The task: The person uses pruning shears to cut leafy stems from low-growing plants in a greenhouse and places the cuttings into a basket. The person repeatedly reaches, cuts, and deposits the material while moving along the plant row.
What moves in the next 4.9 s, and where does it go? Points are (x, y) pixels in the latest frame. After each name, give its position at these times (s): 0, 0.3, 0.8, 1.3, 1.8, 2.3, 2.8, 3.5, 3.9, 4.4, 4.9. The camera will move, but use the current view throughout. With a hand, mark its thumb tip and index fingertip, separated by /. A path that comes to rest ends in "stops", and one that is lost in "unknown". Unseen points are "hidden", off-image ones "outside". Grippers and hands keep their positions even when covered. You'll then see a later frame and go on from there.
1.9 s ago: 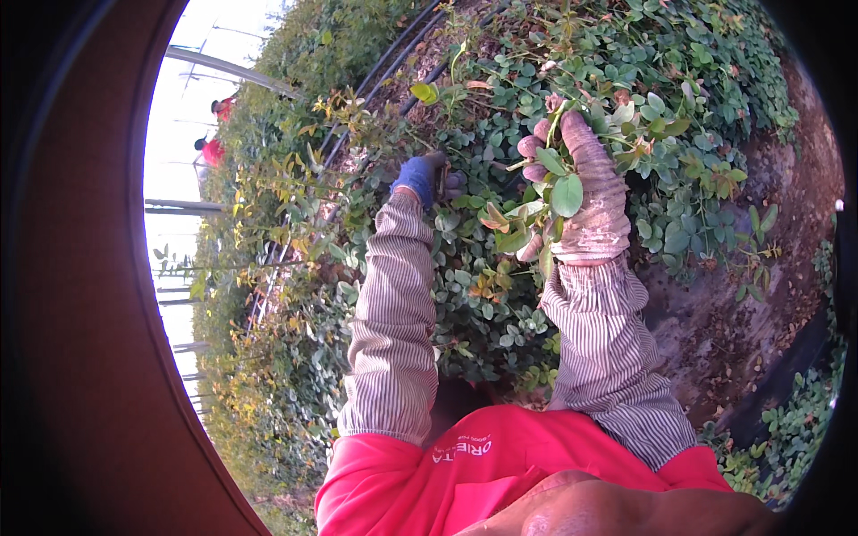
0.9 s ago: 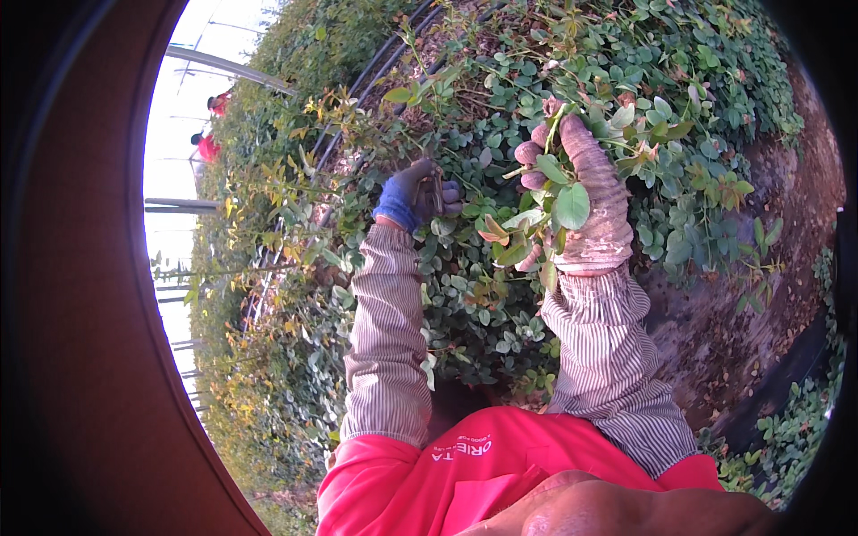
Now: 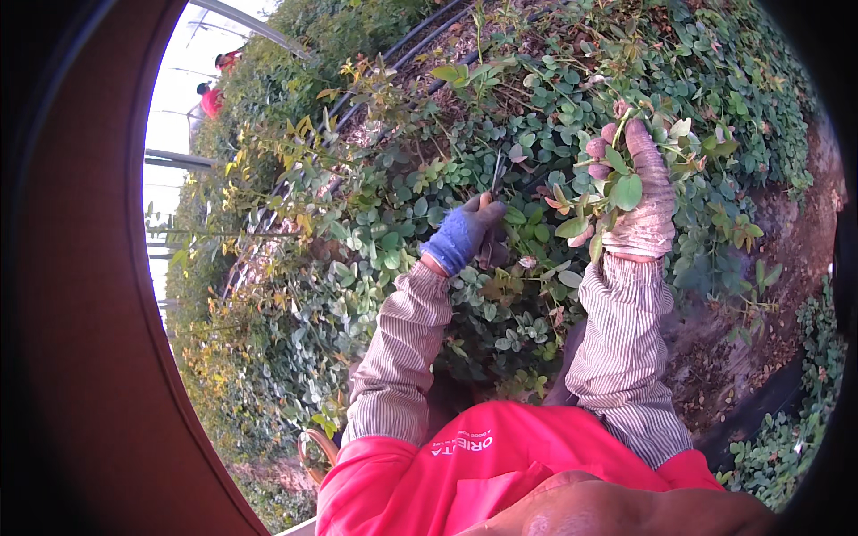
metal pruning shears: (493, 190) (487, 193) (456, 123) (519, 160) (526, 176) (503, 180) (484, 220) (496, 206) (511, 207) (489, 233) (403, 193)
bunch of leafy rose cuttings: (617, 167) (607, 177) (596, 157) (633, 141) (595, 179) (581, 177) (573, 191) (567, 209) (567, 209) (554, 214) (561, 200)
left hand: (505, 215)/(500, 202) (495, 199)/(492, 210) (466, 130)/(466, 136) (519, 178)/(508, 166) (524, 189)/(515, 172) (504, 203)/(493, 185) (485, 229)/(474, 215) (498, 214)/(495, 195) (508, 212)/(503, 209) (496, 256)/(477, 230) (408, 207)/(410, 199)
right hand: (636, 123)/(619, 113) (602, 123)/(597, 129) (575, 185)/(580, 181) (625, 123)/(633, 119) (570, 209)/(574, 202) (550, 200)/(569, 196) (554, 206)/(560, 202) (549, 212)/(562, 203) (570, 221)/(578, 215) (528, 220)/(552, 201) (561, 143)/(557, 135)

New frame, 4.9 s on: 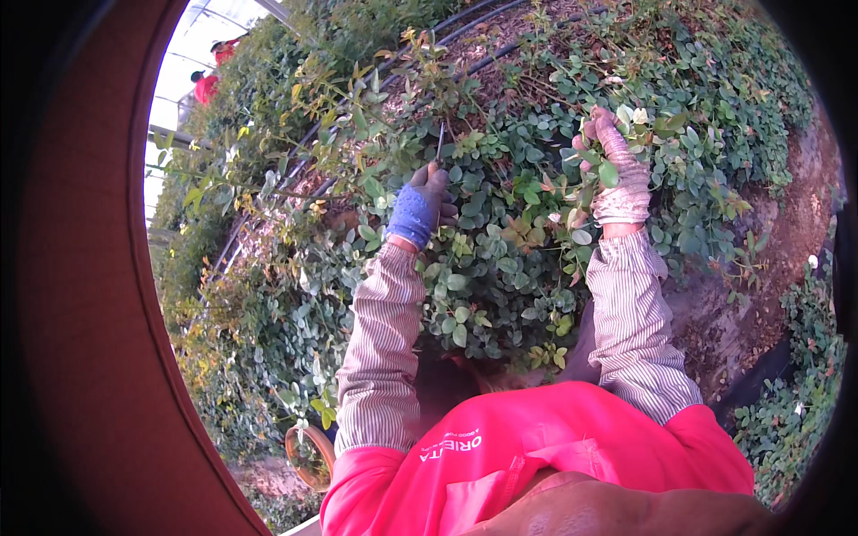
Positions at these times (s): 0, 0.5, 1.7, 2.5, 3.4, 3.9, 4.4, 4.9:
metal pruning shears: (438, 161) (459, 148) (454, 144) (475, 175) (382, 229) (372, 226) (362, 223) (421, 204)
bunch of leafy rose cuttings: (599, 163) (602, 164) (597, 170) (590, 169) (590, 158) (561, 238) (429, 178) (465, 177)
left hand: (445, 172)/(442, 169) (465, 146)/(461, 153) (452, 137)/(458, 144) (476, 174)/(482, 176) (384, 238)/(391, 237) (437, 246)/(433, 247) (364, 235)/(380, 230) (417, 211)/(422, 218)
right hand: (605, 115)/(596, 112) (596, 122)/(586, 122) (589, 129)/(580, 127) (584, 126)/(574, 125) (587, 120)/(574, 117) (547, 214)/(547, 210) (420, 196)/(416, 171) (445, 172)/(456, 156)

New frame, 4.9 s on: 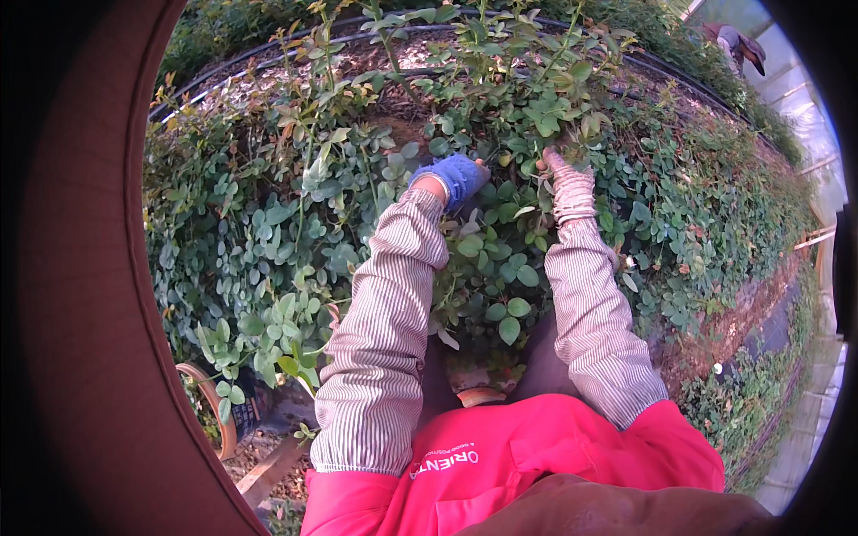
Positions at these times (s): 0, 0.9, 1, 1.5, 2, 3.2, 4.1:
metal pruning shears: (485, 162) (490, 164) (489, 163) (490, 162) (488, 160) (481, 159) (472, 190)
bunch of leafy rose cuttings: (552, 167) (541, 153) (544, 155) (550, 159) (548, 159) (549, 162) (558, 160)
left hand: (482, 168)/(471, 176) (482, 173)/(487, 160) (480, 173)/(485, 162) (493, 175)/(489, 169) (492, 163)/(486, 163) (483, 173)/(481, 165) (484, 170)/(489, 178)
right hand: (541, 151)/(552, 144) (545, 115)/(550, 112) (552, 116)/(557, 114) (556, 125)/(555, 123) (551, 127)/(552, 122) (551, 135)/(548, 140) (566, 138)/(553, 148)

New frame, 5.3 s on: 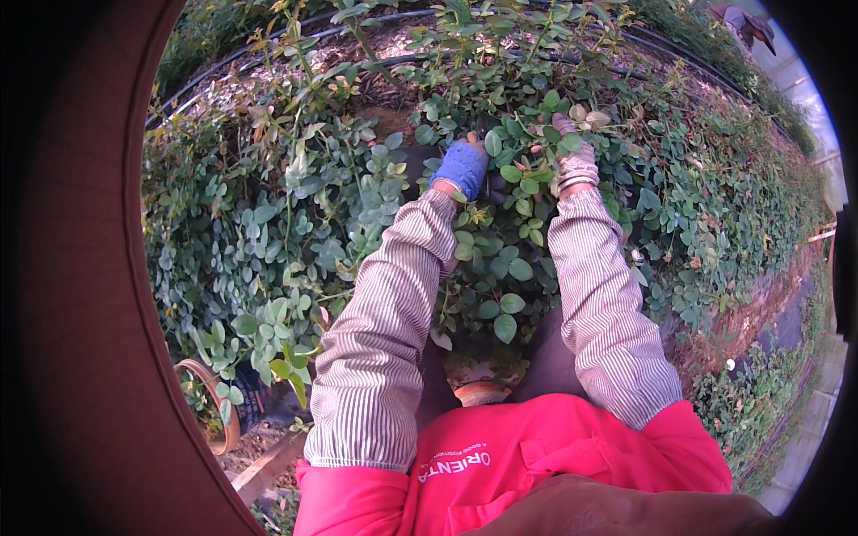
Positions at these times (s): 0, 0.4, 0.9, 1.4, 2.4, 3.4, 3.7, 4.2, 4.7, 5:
metal pruning shears: (480, 145) (477, 159) (471, 139) (514, 213) (500, 145) (459, 110) (457, 109) (468, 122) (486, 116) (482, 108)
bunch of leafy rose cuttings: (556, 145) (635, 160) hidden hidden hidden hidden hidden hidden hidden hidden
left hand: (483, 158)/(481, 145) (487, 160)/(501, 173) (470, 135)/(488, 140) (513, 235)/(495, 206) (517, 149)/(508, 149) (463, 117)/(442, 117) (457, 128)/(443, 120) (482, 140)/(466, 136) (477, 148)/(477, 130) (481, 142)/(466, 120)
right hand: (559, 113)/(547, 119) (656, 135)/(637, 133) unknown

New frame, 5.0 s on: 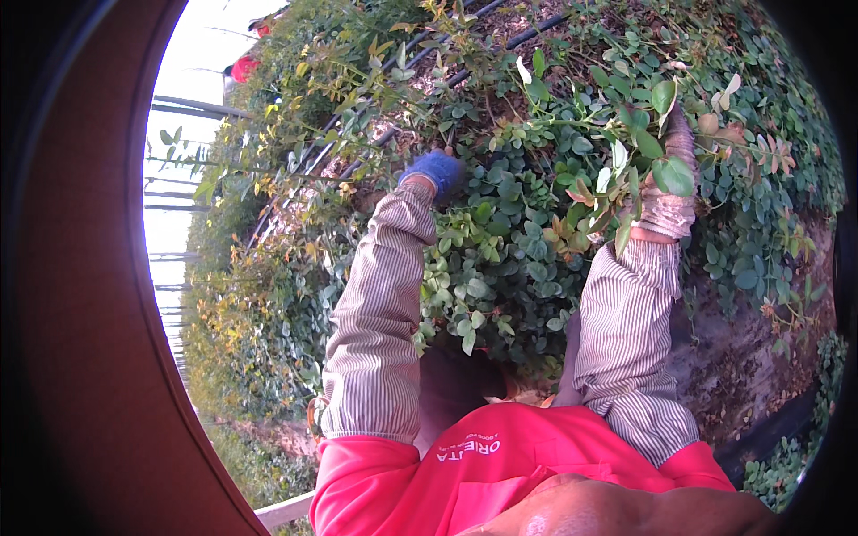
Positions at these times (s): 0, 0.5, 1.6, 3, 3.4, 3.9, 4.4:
metal pruning shears: (449, 150) (476, 292) (455, 244) (376, 207) (401, 260) (392, 285) (363, 290)
bunch of leafy rose cuttings: hidden (588, 151) (464, 194) (458, 197) (427, 224) (447, 222) (450, 221)
left hand: (459, 180)/(446, 164) (472, 318)/(465, 276) (454, 271)/(454, 255) (390, 220)/(385, 218) (395, 283)/(385, 258) (397, 293)/(388, 281) (363, 295)/(361, 291)

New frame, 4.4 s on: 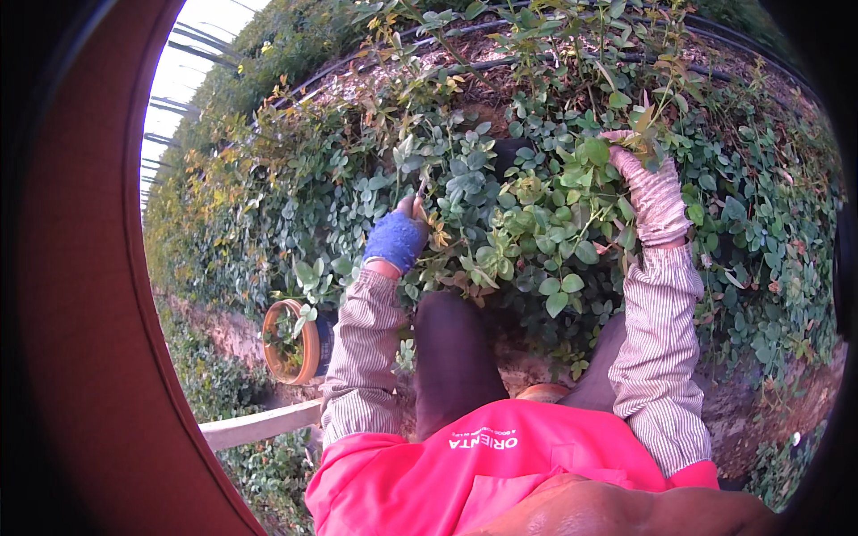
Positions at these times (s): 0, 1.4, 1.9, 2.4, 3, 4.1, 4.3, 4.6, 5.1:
metal pruning shears: (418, 198) (425, 186) (423, 176) (433, 226) (420, 147) (463, 230) (433, 211) (424, 120) (441, 113)
bunch of leafy rose cuttings: (597, 174) (610, 172) (602, 171) (599, 168) (596, 170) (606, 163) (606, 160) (611, 161) (614, 162)
left hand: (419, 204)/(412, 198) (439, 194)/(429, 189) (425, 190)/(415, 189) (438, 242)/(435, 236) (422, 159)/(411, 152) (458, 257)/(455, 216) (426, 233)/(424, 194) (420, 134)/(408, 124) (439, 128)/(428, 126)
right hand: (611, 150)/(604, 137) (630, 142)/(622, 131) (625, 143)/(618, 132) (619, 139)/(612, 128) (617, 141)/(609, 130) (625, 139)/(617, 126) (624, 136)/(617, 125) (629, 135)/(623, 124) (632, 138)/(626, 125)

